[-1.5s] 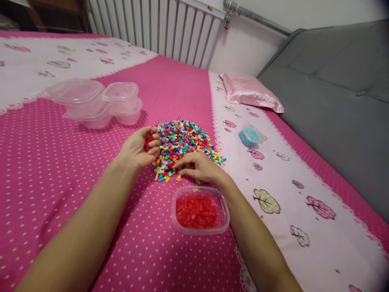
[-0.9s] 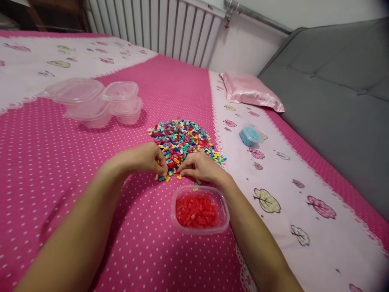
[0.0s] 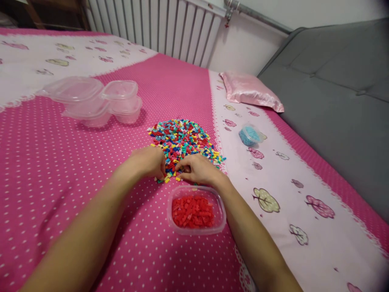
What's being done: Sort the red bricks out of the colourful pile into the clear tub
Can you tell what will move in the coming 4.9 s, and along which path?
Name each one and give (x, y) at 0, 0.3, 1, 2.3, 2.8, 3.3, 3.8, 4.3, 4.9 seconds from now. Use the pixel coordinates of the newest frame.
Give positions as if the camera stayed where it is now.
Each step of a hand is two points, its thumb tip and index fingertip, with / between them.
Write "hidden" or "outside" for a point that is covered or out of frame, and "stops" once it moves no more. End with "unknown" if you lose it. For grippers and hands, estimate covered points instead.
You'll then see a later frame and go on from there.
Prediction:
first handful of red bricks: hidden hidden (162, 151) hidden hidden hidden (166, 151) (171, 156) (159, 145)
left hand: (160, 176)/(162, 176) (160, 176)/(163, 180) (171, 145)/(174, 144) (170, 167)/(170, 169) (172, 167)/(171, 167) (179, 156)/(178, 160) (174, 147)/(176, 148) (177, 146)/(182, 149) (164, 138)/(163, 135)
right hand: (179, 176)/(175, 172) (181, 175)/(177, 171) (185, 151)/(185, 144) (178, 175)/(176, 167) (180, 169)/(177, 168) (183, 159)/(181, 158) (185, 151)/(183, 150) (183, 151)/(179, 144) (175, 170)/(173, 168)

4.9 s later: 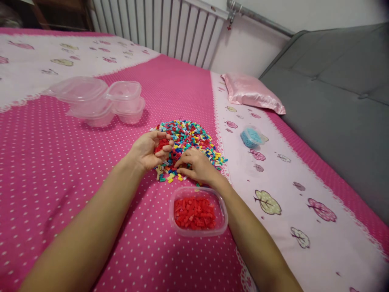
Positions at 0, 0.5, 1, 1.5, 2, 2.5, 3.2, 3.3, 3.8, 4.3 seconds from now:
first handful of red bricks: (162, 145) (167, 150) (174, 154) (168, 152) (188, 198) hidden hidden hidden hidden hidden
left hand: (166, 138)/(166, 136) (172, 140)/(176, 142) (180, 144)/(185, 146) (175, 144)/(179, 137) (185, 167)/(205, 182) (167, 183)/(185, 173) (109, 236)/(102, 201) (109, 234)/(102, 199) (104, 237)/(100, 204) (104, 238)/(100, 204)
right hand: (176, 171)/(175, 168) (190, 151)/(189, 151) (203, 137)/(201, 135) (239, 155)/(237, 152) (244, 201)/(237, 194) (243, 203)/(236, 196) (242, 203)/(235, 195) (240, 202)/(234, 194) (236, 202)/(231, 195) (234, 202)/(230, 195)

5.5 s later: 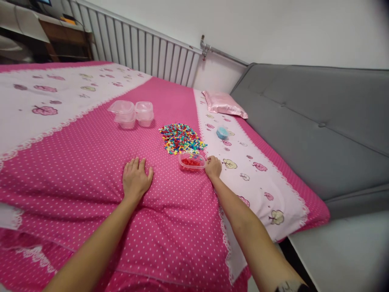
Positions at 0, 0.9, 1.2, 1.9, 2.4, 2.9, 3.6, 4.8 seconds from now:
pile of colourful bricks: (181, 139) (183, 139) (183, 136) (186, 132) stops
left hand: (151, 168)/(144, 159) (172, 157)/(168, 145) (181, 150)/(178, 138) (189, 136)/(188, 130) (185, 134)/(183, 135) stops
right hand: (209, 161)/(208, 160) (199, 151)/(204, 145) (190, 154)/(191, 138) (195, 139)/(192, 133) (200, 143)/(197, 140) (197, 145)/(195, 143) (199, 147)/(196, 144) (203, 142)/(199, 142)

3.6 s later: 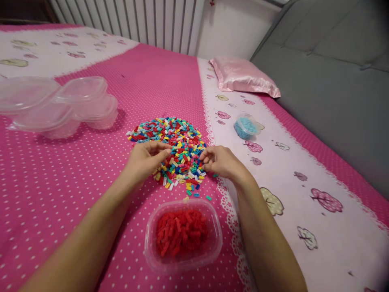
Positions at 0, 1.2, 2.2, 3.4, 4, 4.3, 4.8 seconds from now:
second handful of red bricks: hidden hidden hidden hidden (212, 144) (206, 142) (168, 164)
left hand: (175, 152)/(172, 151) (174, 153)/(172, 152) (175, 153)/(172, 152) (175, 153)/(172, 153) (174, 154)/(173, 153) (171, 145)/(176, 151) (175, 152)/(183, 156)
right hand: (206, 167)/(200, 162) (213, 160)/(205, 158) (208, 163)/(204, 162) (209, 155)/(208, 153) (213, 148)/(209, 146) (204, 145)/(205, 141) (191, 152)/(188, 145)

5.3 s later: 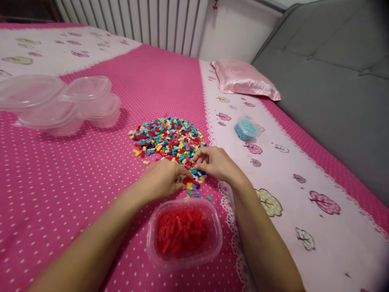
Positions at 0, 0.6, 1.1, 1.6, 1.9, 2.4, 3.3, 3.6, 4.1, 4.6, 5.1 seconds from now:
left hand: (181, 183)/(193, 179) (192, 178)/(193, 174) (171, 149)/(181, 151) (190, 175)/(192, 176) (184, 181)/(194, 181) (184, 183)/(194, 182) (191, 161)/(184, 161) (177, 152)/(181, 151) (194, 178)/(196, 178) (196, 184)/(203, 186) (194, 184)/(194, 186)

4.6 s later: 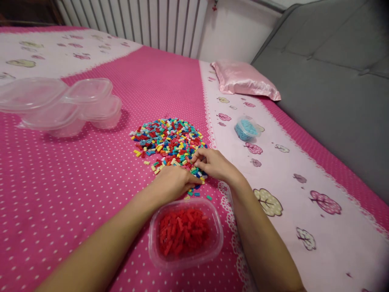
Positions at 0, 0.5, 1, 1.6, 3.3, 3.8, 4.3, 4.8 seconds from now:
second handful of red bricks: hidden hidden (151, 147) hidden hidden hidden hidden (144, 152)
left hand: (196, 184)/(203, 186) (194, 184)/(195, 186) (150, 136)/(153, 136) (168, 176)/(166, 174) unknown

